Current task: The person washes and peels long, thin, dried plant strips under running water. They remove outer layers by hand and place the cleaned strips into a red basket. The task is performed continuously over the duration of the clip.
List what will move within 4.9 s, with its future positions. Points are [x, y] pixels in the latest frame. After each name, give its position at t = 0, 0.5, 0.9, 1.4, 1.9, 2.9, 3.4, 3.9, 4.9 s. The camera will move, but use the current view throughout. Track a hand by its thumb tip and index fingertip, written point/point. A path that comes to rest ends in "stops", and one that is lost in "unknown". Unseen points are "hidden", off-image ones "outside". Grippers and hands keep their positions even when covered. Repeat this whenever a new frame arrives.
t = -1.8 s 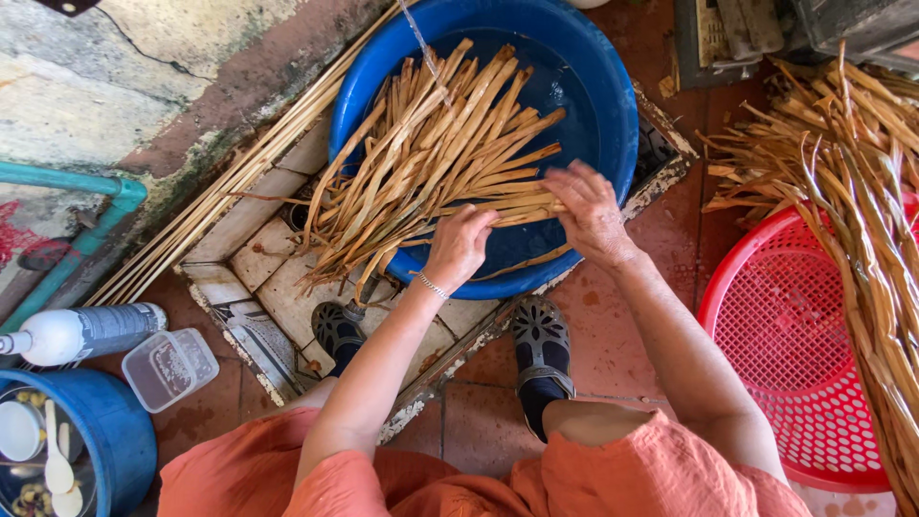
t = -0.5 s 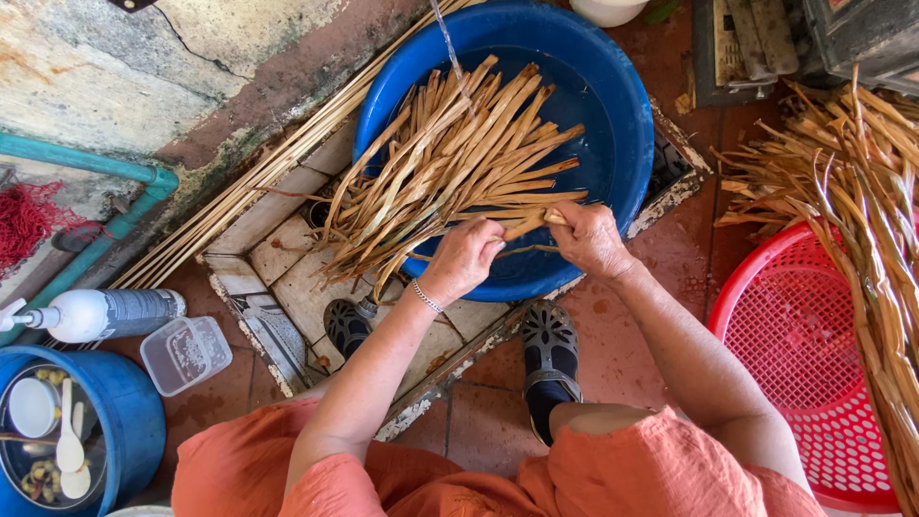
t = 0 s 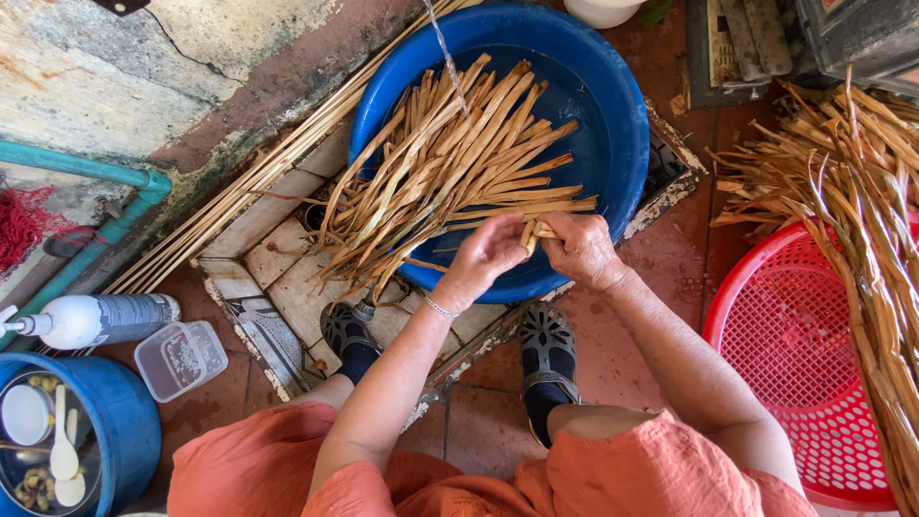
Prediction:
small bunch of dried plant strips: [537, 231] [535, 237] [531, 191] [572, 234] [586, 249] [527, 219] [536, 222] [539, 216] [545, 228]
left hand: [522, 248]/[522, 225] [530, 240]/[525, 233] [507, 219]/[507, 207] [509, 254]/[507, 251] [504, 239]/[510, 216] [467, 213]/[467, 195] [500, 242]/[499, 252] [486, 211]/[483, 210] [515, 242]/[515, 240]
right hand: [543, 227]/[541, 219] [539, 236]/[538, 234] [573, 191]/[564, 177] [622, 184]/[611, 190] [623, 196]/[613, 201] [560, 222]/[540, 196] [557, 210]/[545, 200] [544, 222]/[539, 213] [549, 226]/[545, 218]

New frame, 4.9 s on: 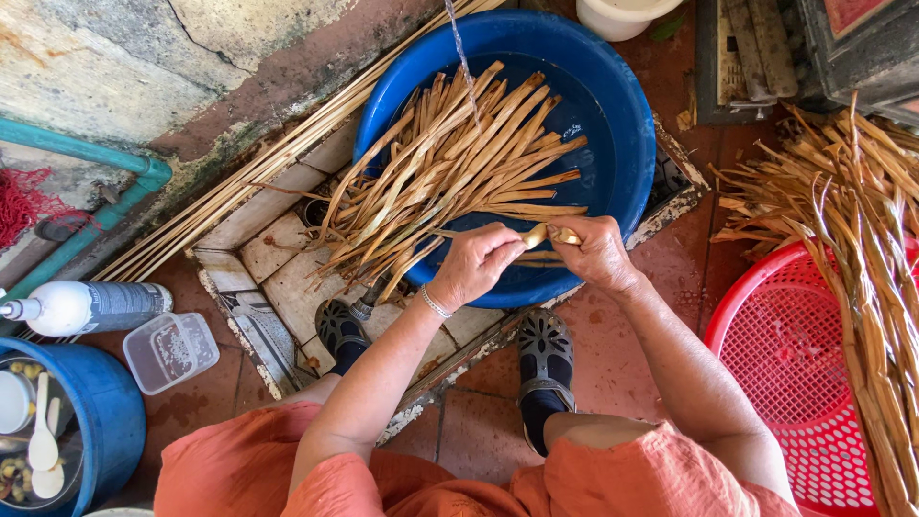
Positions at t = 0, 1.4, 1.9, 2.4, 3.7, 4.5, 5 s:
small bunch of dried plant strips: [549, 236] [571, 212] [589, 265] [597, 273] [489, 170] [486, 201] [502, 196]
left hand: [519, 248]/[518, 246] [527, 250]/[526, 226] [511, 280]/[511, 270] [520, 245]/[517, 236] [438, 194]/[445, 206] [427, 195]/[432, 209] [435, 197]/[427, 189]
right hand: [553, 233]/[549, 226] [590, 187]/[571, 183] [640, 202]/[623, 215] [612, 216]/[607, 212] [508, 165]/[483, 148] [477, 193]/[471, 180] [493, 197]/[490, 189]

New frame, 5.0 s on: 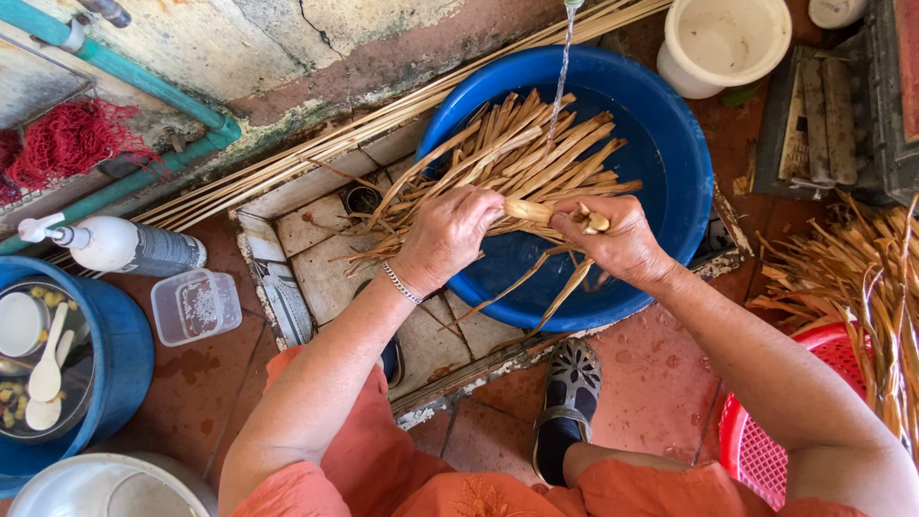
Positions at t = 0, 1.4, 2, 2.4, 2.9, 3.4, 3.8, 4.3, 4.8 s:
small bunch of dried plant strips: [567, 223] [573, 210] [631, 189] [673, 192] [772, 238] [695, 261] [657, 284] [616, 258] [601, 262]
left hand: [504, 211]/[499, 202] [528, 201]/[527, 192] [549, 230]/[551, 234] [596, 261]/[587, 274] [561, 323]/[548, 332] [521, 247]/[529, 223] [536, 237]/[537, 229] [498, 259]/[499, 263] [453, 225]/[456, 210]
right hand: [555, 222]/[553, 214] [554, 216]/[558, 184] [699, 120]/[677, 129] [778, 114]/[757, 115] [913, 200]/[895, 183] [752, 197]/[737, 203] [659, 226]/[656, 223] [597, 226]/[591, 219] [567, 248]/[554, 227]

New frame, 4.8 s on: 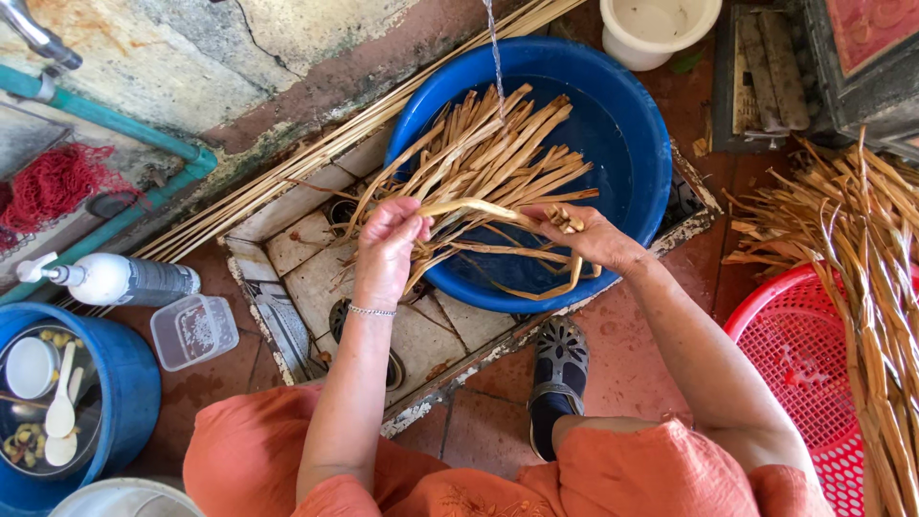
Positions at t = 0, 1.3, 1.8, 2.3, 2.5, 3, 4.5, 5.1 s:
small bunch of dried plant strips: [570, 237] [549, 230] [555, 235] [556, 248] [555, 253] [580, 248] [643, 234] [619, 253]
left hand: [421, 219]/[421, 204] [503, 240]/[502, 252] [499, 232]/[498, 233] [543, 261]/[543, 231] [541, 254]/[540, 238] [523, 220]/[527, 209] [493, 221]/[488, 202] [492, 220]/[482, 193]
right hand: [535, 227]/[522, 210] [553, 227]/[542, 210] [545, 233]/[546, 231] [551, 247]/[547, 232] [552, 248]/[549, 240] [557, 219]/[560, 196] [674, 171]/[674, 171] [630, 188]/[616, 193]

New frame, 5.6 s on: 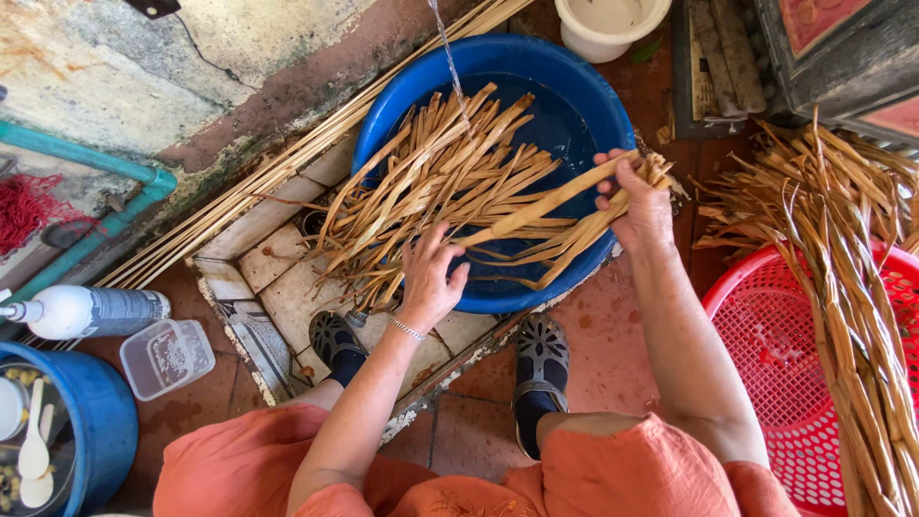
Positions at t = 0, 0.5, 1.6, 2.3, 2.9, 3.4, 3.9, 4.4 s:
small bunch of dried plant strips: [600, 220] [574, 210] [538, 234] [549, 229] [543, 240] [556, 221] [602, 226] [548, 223]
wide dried plant strip: [538, 205] [509, 203] [488, 218] [512, 222] [523, 239] [509, 208] [552, 201] [508, 216]
left hand: [470, 265]/[462, 243] [475, 226]/[471, 207] [473, 214]/[462, 204] [493, 227]/[493, 235] [524, 252]/[525, 223] [507, 211]/[507, 214] [501, 247]/[501, 232] [483, 228]/[483, 218]
right hand: [624, 159]/[616, 153] [558, 198]/[550, 170] [517, 234]/[513, 226] [534, 234]/[533, 226] [548, 248]/[531, 223] [529, 222]/[528, 204] [614, 161]/[617, 166] [545, 230]/[533, 198]

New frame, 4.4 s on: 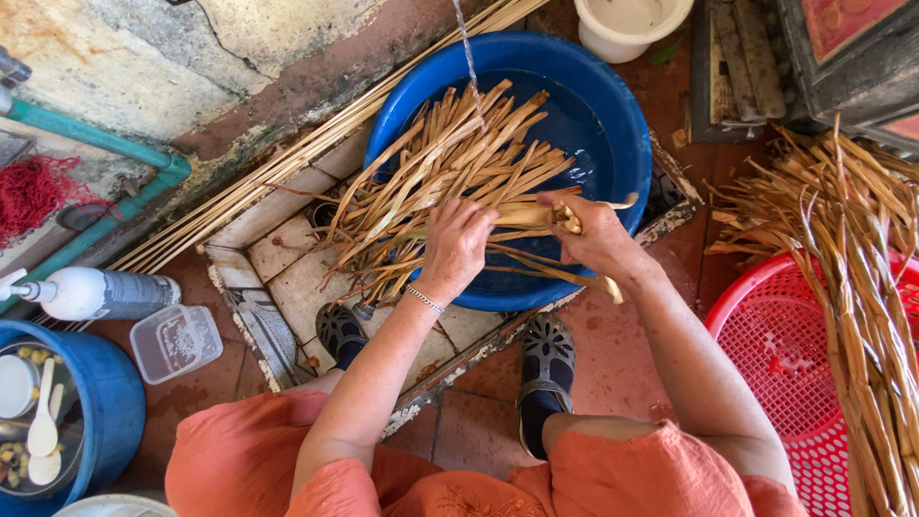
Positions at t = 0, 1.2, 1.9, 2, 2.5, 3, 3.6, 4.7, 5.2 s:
small bunch of dried plant strips: [560, 223] [549, 237] [548, 240] [569, 220] [593, 228] [652, 227] [599, 244] [600, 224] [552, 236]
wide dried plant strip: [520, 214] [526, 230] [523, 229] [513, 220] [565, 219] [589, 248] hidden hidden hidden
wide dried plant strip: hidden hidden hidden hidden hidden hidden [447, 145] [527, 187] [496, 211]
left hand: [494, 225]/[495, 215] [517, 238]/[515, 236] [516, 228]/[520, 224] [511, 223]/[516, 217] [519, 259]/[523, 241] [508, 287]/[492, 295] [427, 168]/[414, 150] [492, 225]/[485, 214] [459, 209]/[461, 200]
right hand: [557, 229]/[545, 197] [544, 237]/[533, 223] [545, 234]/[529, 219] [560, 214]/[548, 192] [625, 164]/[605, 165] [756, 151]/[732, 174] [606, 189]/[605, 180] [589, 183]/[592, 152] [547, 229]/[533, 206]

